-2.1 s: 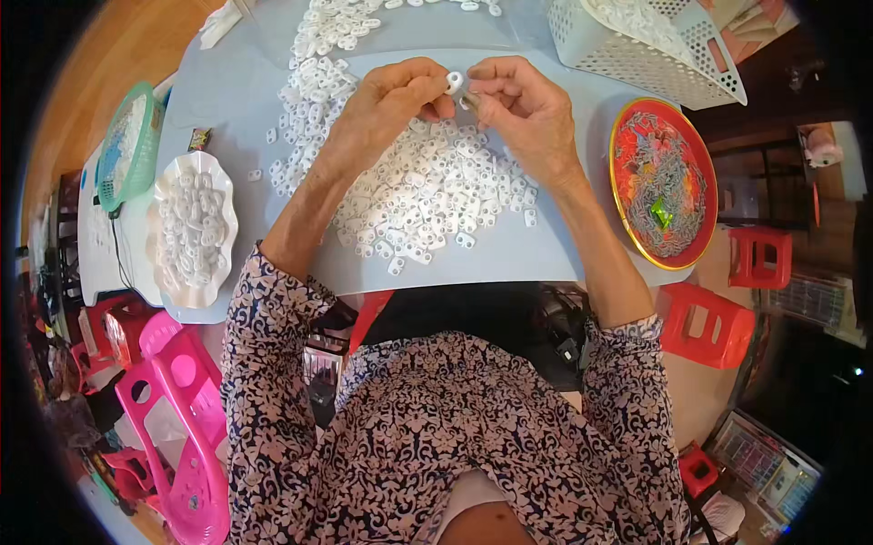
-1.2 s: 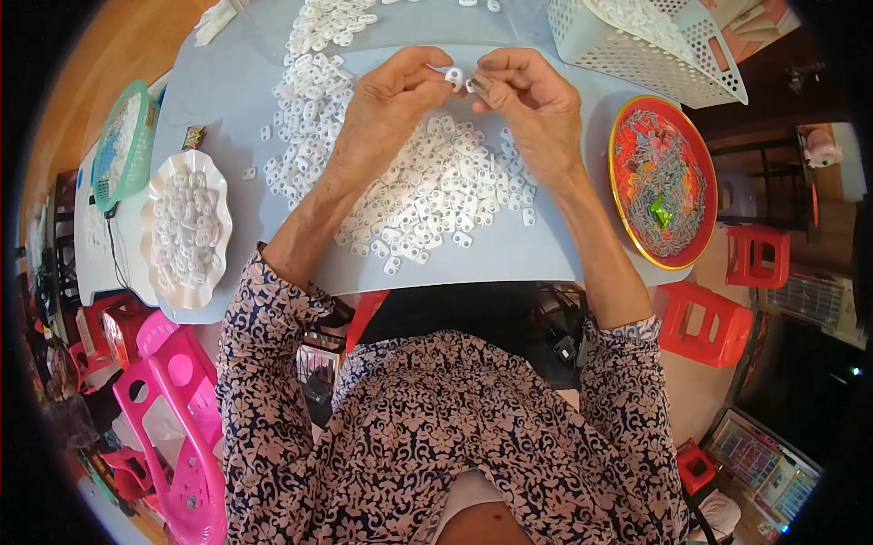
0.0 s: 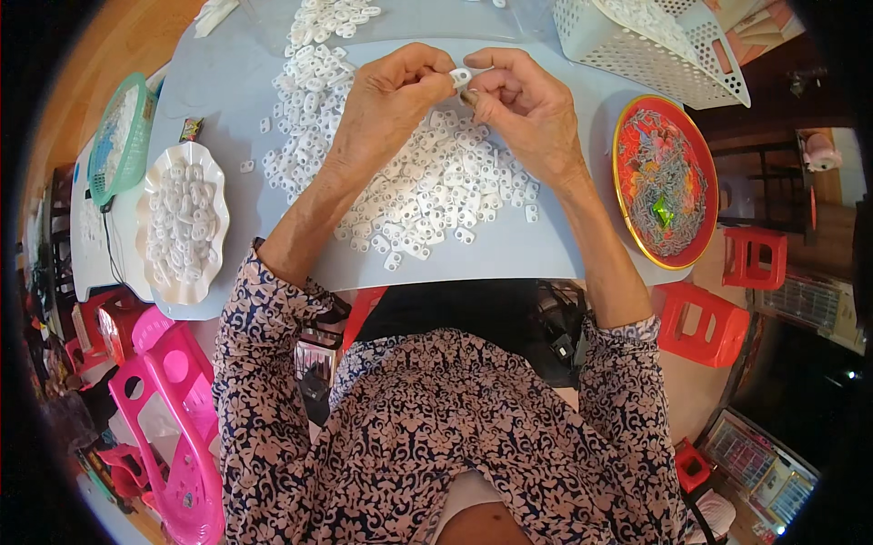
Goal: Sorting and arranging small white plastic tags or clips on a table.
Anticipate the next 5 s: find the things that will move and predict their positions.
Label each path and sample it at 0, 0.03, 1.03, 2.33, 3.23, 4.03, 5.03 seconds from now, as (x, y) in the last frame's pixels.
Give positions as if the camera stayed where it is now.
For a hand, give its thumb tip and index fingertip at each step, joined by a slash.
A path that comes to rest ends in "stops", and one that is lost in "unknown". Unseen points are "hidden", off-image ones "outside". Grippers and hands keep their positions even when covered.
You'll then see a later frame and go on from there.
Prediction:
small white plastic clip piece: (460, 78) (461, 79) (469, 80) (479, 99) hidden hidden hidden
left hand: (447, 81)/(455, 73) (448, 82)/(455, 74) (455, 80)/(445, 103) (457, 90)/(451, 111) (413, 47)/(424, 59) (411, 58)/(422, 67) (442, 74)/(448, 93)
right hand: (475, 99)/(470, 66) (476, 99)/(471, 66) (477, 94)/(473, 72) (462, 115)/(479, 91) outside (505, 69)/(506, 67) (467, 84)/(457, 71)

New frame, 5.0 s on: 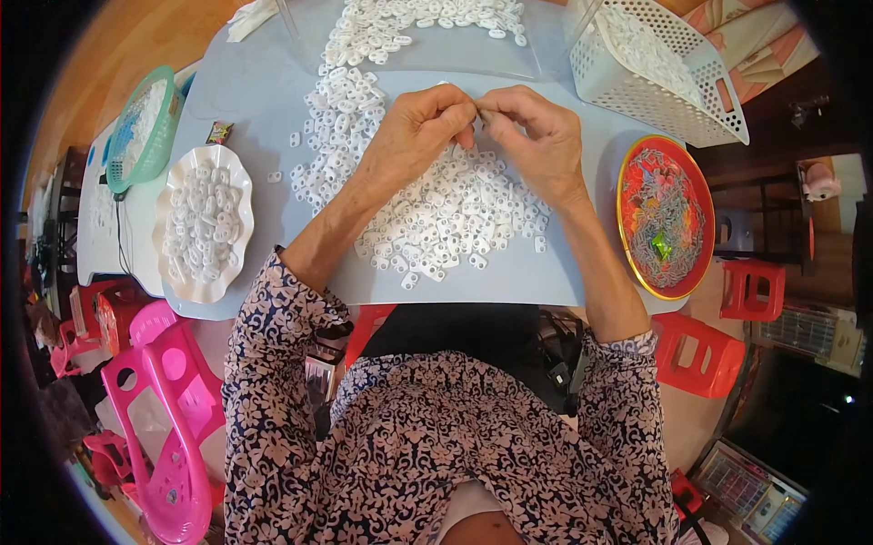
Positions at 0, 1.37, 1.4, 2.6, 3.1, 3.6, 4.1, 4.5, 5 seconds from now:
left hand: (468, 107)/(472, 125) (471, 110)/(475, 107) (471, 110)/(476, 109) (479, 95)/(487, 126) (436, 78)/(437, 79) (444, 108)/(451, 102) (461, 112)/(460, 108) (482, 106)/(477, 105) (478, 130)/(485, 117)
right hand: (490, 118)/(482, 106) (488, 112)/(483, 105) (488, 112)/(483, 105) (496, 107)/(485, 91) (507, 93)/(514, 98) (500, 106)/(509, 105) (504, 98)/(508, 101) (528, 85)/(529, 91) (511, 96)/(514, 104)

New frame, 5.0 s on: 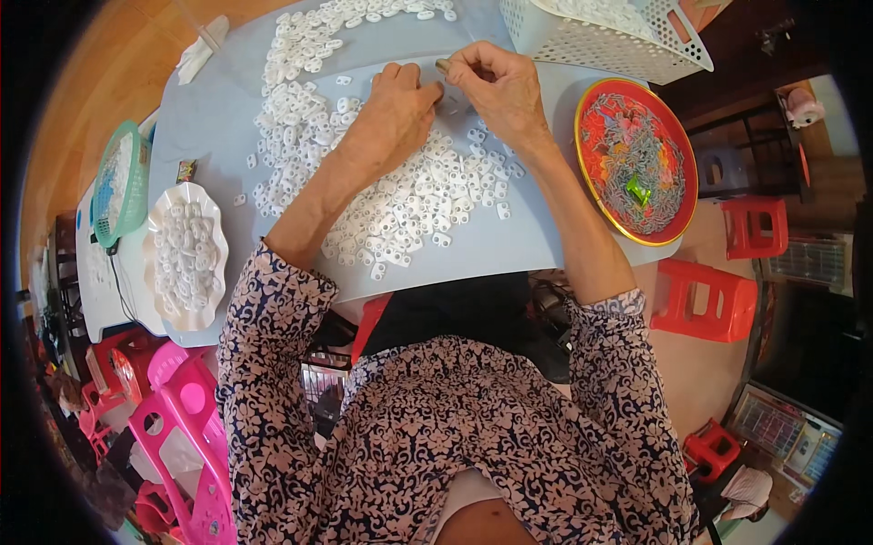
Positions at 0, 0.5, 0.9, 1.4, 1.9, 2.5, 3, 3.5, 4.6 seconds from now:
small white plastic clip piece: hidden hidden hidden (413, 105) (430, 96) (427, 85) (422, 85) (425, 85) (430, 91)
left hand: (426, 110)/(430, 96) (415, 110)/(434, 85) (397, 99)/(399, 83) (401, 114)/(400, 107) (417, 108)/(416, 109) (416, 83)/(421, 91) (415, 85)/(419, 85) (415, 82)/(422, 82) (422, 88)/(427, 90)
right hand: (447, 69)/(453, 76) (446, 73)/(449, 81) (446, 75)/(449, 82) (439, 80)/(443, 87) (433, 80)/(433, 85) (435, 76)/(434, 78) (434, 77)/(434, 83) (437, 79)/(437, 86) (438, 83)/(443, 87)

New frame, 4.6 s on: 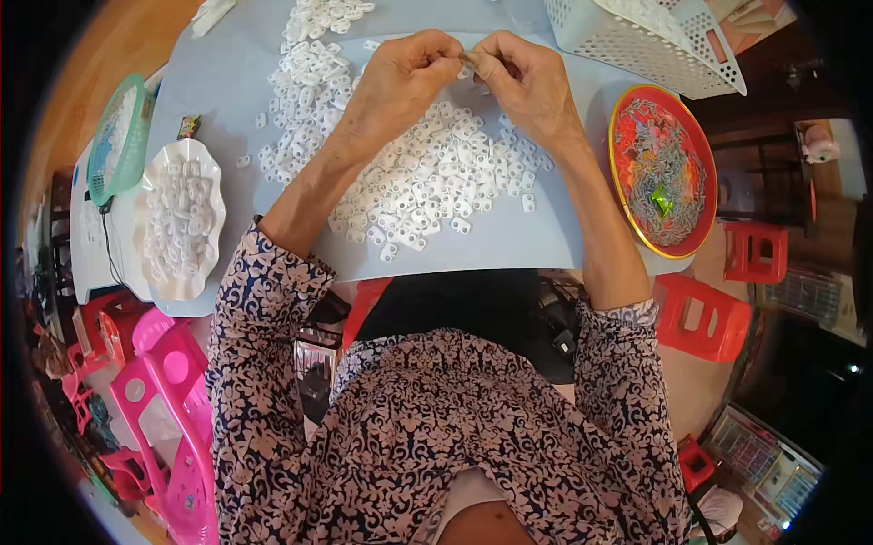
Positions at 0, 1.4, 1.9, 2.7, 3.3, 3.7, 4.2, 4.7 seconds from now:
small white plastic clip piece: (464, 68) (461, 48) (468, 57) (470, 59) (474, 57) (474, 54) (480, 51) (493, 57)
left hand: (457, 63)/(461, 66) (457, 51)/(471, 68) (459, 55)/(470, 80) (464, 64)/(477, 80) (467, 63)/(484, 69) (465, 60)/(485, 69) (447, 37)/(458, 46) (379, 35)/(376, 35)
right hand: (474, 60)/(478, 66) (479, 58)/(476, 60) (481, 51)/(476, 53) (484, 48)/(481, 57) (491, 38)/(485, 57) (484, 48)/(479, 54) (487, 49)/(482, 50) (496, 59)/(489, 58)

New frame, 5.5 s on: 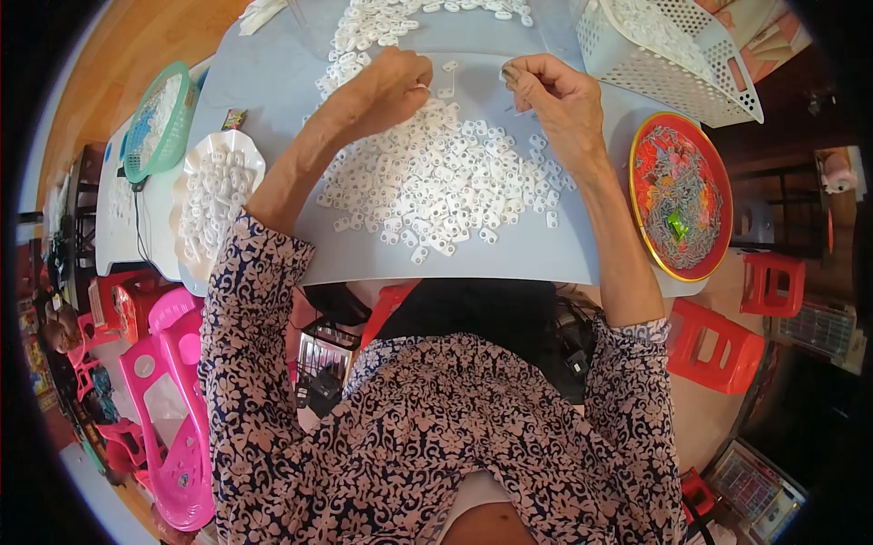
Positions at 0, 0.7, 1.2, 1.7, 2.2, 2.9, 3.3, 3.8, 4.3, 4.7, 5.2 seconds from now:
small white plastic clip piece: (506, 75) (504, 57) (500, 58) (502, 55) (486, 71) (478, 81) (479, 78) (477, 75) (478, 78) (474, 79) hidden
small white plastic clip piece: (424, 87) (481, 64) (481, 66) (476, 61) (466, 58) (471, 59) (477, 61) (479, 56) (482, 60) (476, 62) (480, 70)
left hand: (417, 85)/(413, 87) (471, 70)/(480, 70) (469, 66)/(476, 67) (465, 59)/(477, 64) (456, 49)/(468, 49) (461, 50)/(469, 51) (466, 52)/(472, 58) (463, 58)/(474, 76) (462, 61)/(468, 74) (459, 63)/(456, 84) (461, 61)/(462, 84)
right hand: (510, 72)/(505, 76) (519, 55)/(504, 55) (511, 54)/(498, 59) (514, 52)/(500, 54) (495, 64)/(489, 60) (489, 76)/(486, 58) (490, 74)/(483, 53) (490, 72)/(485, 48) (488, 75)/(482, 51) (485, 77)/(481, 52) (471, 88)/(475, 62)

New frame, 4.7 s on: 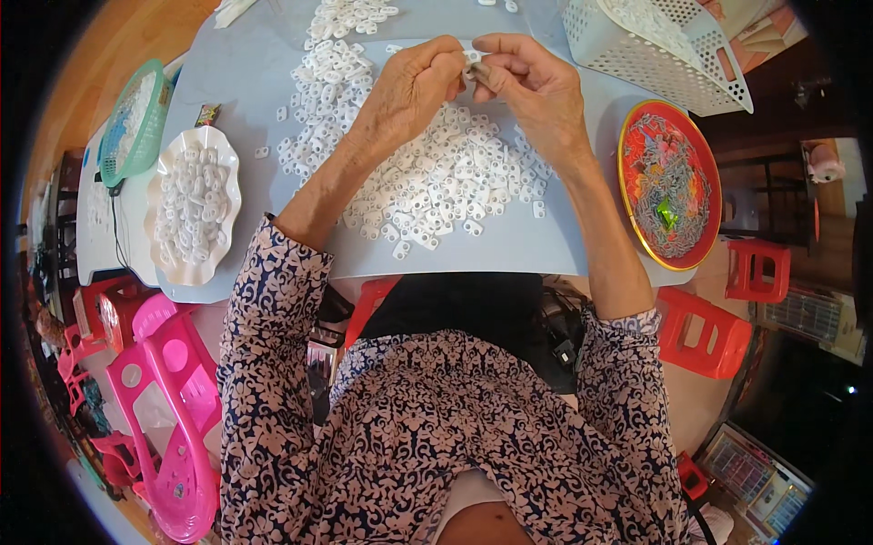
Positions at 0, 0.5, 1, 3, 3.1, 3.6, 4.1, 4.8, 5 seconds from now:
left hand: (455, 58)/(450, 80) (458, 57)/(456, 80) (459, 65)/(451, 87) (426, 37)/(434, 54) (411, 29)/(417, 41) (408, 86)/(403, 88) (425, 80)/(413, 81) (446, 80)/(437, 76) (448, 83)/(440, 83)
right hand: (481, 74)/(478, 47) (466, 84)/(471, 57) (468, 89)/(482, 63) (502, 81)/(505, 81) (499, 75)/(503, 73) (478, 93)/(478, 78) (477, 85)/(478, 76) (487, 82)/(487, 74) (488, 83)/(485, 74)

